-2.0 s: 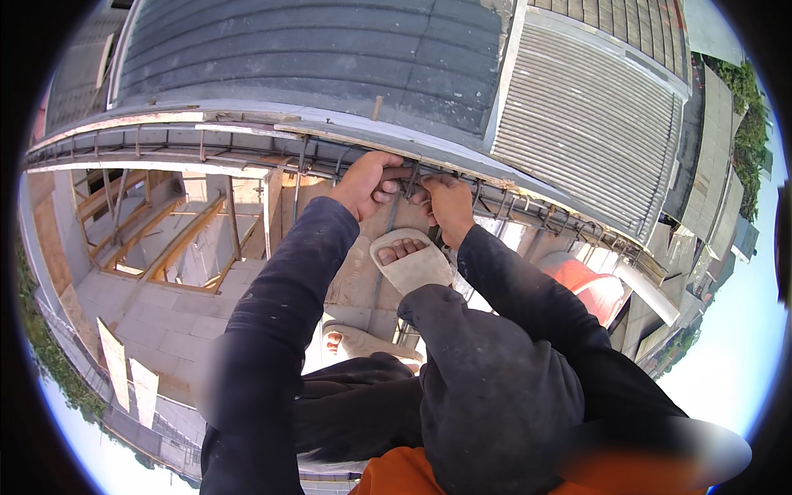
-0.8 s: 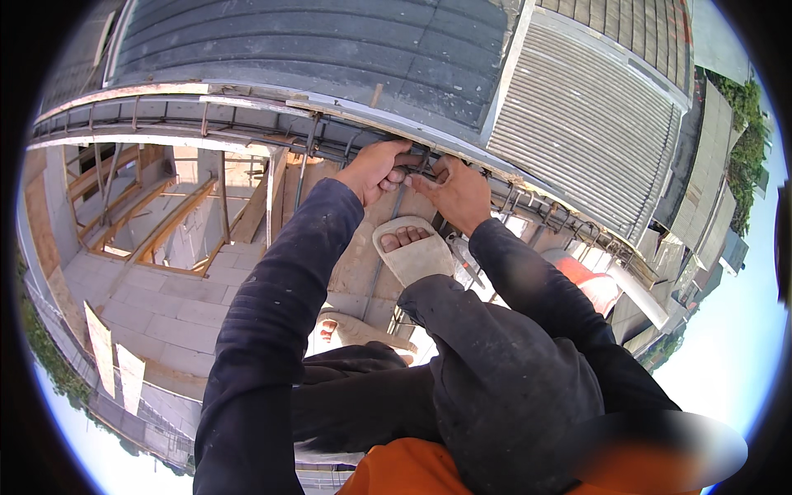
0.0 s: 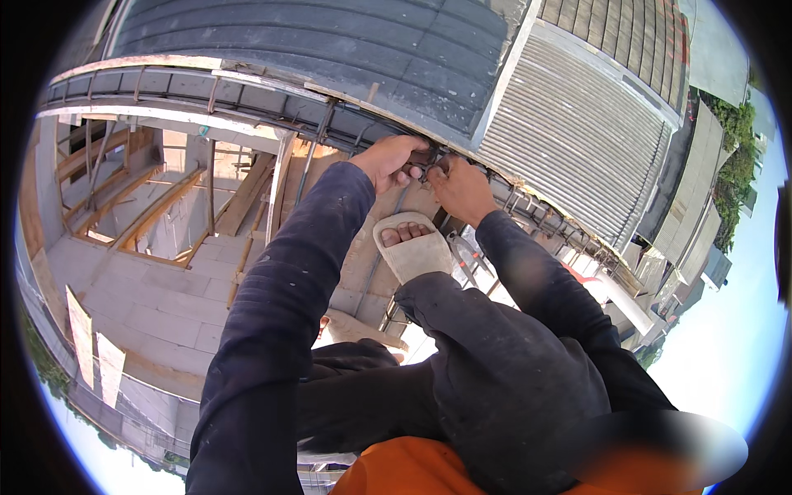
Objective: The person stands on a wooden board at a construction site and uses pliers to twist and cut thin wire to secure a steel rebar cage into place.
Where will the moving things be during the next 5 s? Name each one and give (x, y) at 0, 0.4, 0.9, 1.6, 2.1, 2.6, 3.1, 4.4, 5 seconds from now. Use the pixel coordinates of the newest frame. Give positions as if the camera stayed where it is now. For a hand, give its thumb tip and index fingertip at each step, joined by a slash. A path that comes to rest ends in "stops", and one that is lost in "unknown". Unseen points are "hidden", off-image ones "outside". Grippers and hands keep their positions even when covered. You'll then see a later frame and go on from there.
pliers with orange and black handles: (468, 259) (468, 259) (468, 259) (468, 259) (467, 250) (472, 192) (461, 189) (464, 208) (468, 156)
thin tie wire: (428, 167) (428, 166) (430, 167) (428, 164) (424, 157) (434, 157) (432, 155) stops
left hand: (423, 142)/(430, 152) (423, 141)/(430, 151) (423, 136)/(430, 148) (424, 133)/(431, 148) (423, 132)/(430, 147) (425, 130)/(433, 146) stops
right hand: (434, 169)/(441, 175) (435, 165)/(429, 175) (434, 179)/(445, 167) (441, 171)/(437, 180) (469, 263)/(477, 240) (485, 206)/(489, 192) (484, 209)/(480, 179) (488, 195)/(483, 205) (527, 157)/(498, 122)

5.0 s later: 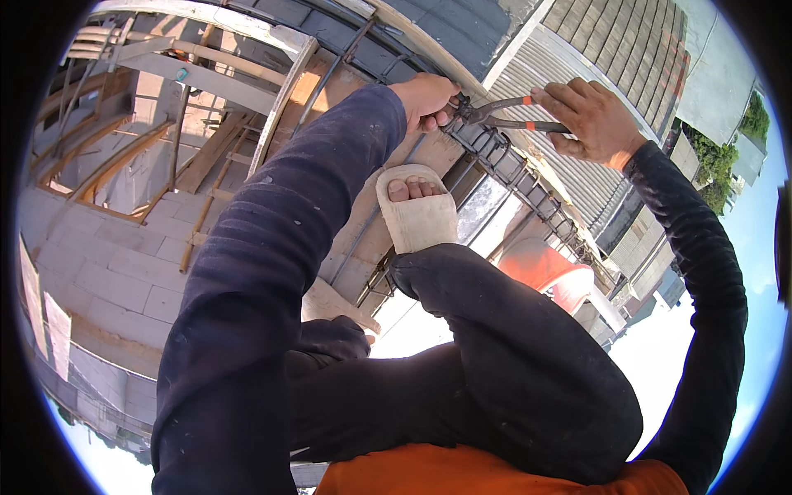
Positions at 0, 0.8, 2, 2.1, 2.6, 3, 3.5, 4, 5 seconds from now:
pliers with orange and black handles: (516, 113) (466, 176) (506, 155) (510, 141) (510, 159) (514, 138) (503, 166) (511, 141) (472, 212)
left hand: (459, 86)/(459, 104) (453, 89)/(454, 108) (455, 88)/(454, 107) (455, 88)/(453, 106) (454, 87)/(453, 106) (455, 88)/(454, 107) (453, 94)/(453, 106) (441, 113)/(439, 103) (251, 302)/(246, 286)
right hand: (559, 133)/(539, 91) (480, 187)/(455, 196) (536, 202)/(532, 162) (538, 184)/(534, 136) (539, 164)/(518, 170) (545, 176)/(543, 130) (537, 171)/(514, 189) (540, 176)/(541, 133) (478, 216)/(488, 225)

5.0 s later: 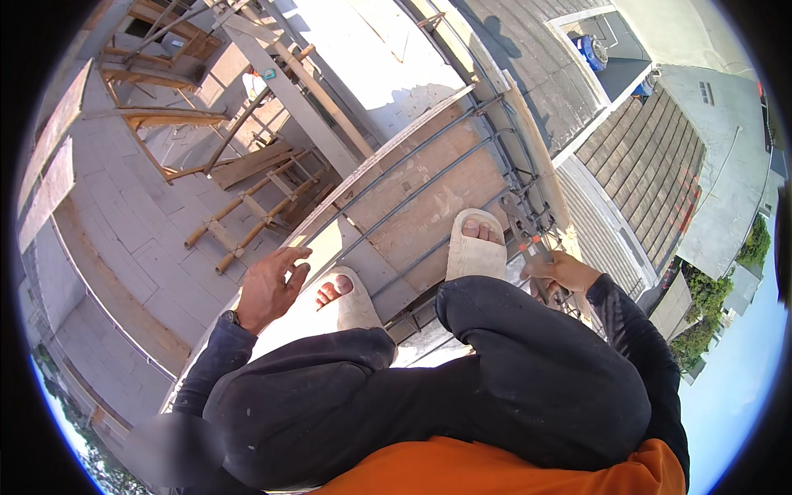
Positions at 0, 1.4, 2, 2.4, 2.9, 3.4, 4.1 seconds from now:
pliers with orange and black handles: (535, 251) (429, 230) (416, 214) (409, 165) (512, 192) (514, 224) hidden
left hand: (305, 267)/(307, 250) (302, 295)/(295, 290) (300, 301)/(295, 297) (297, 306)/(290, 303) (169, 359)/(162, 336) (335, 443)/(304, 374) (422, 374)/(412, 334)
right hand: (530, 265)/(532, 278) (446, 252)/(458, 236) (429, 253)/(417, 234) (433, 228)/(414, 159) (513, 217)/(519, 203) (508, 246)/(529, 235) (563, 122)/(571, 107)

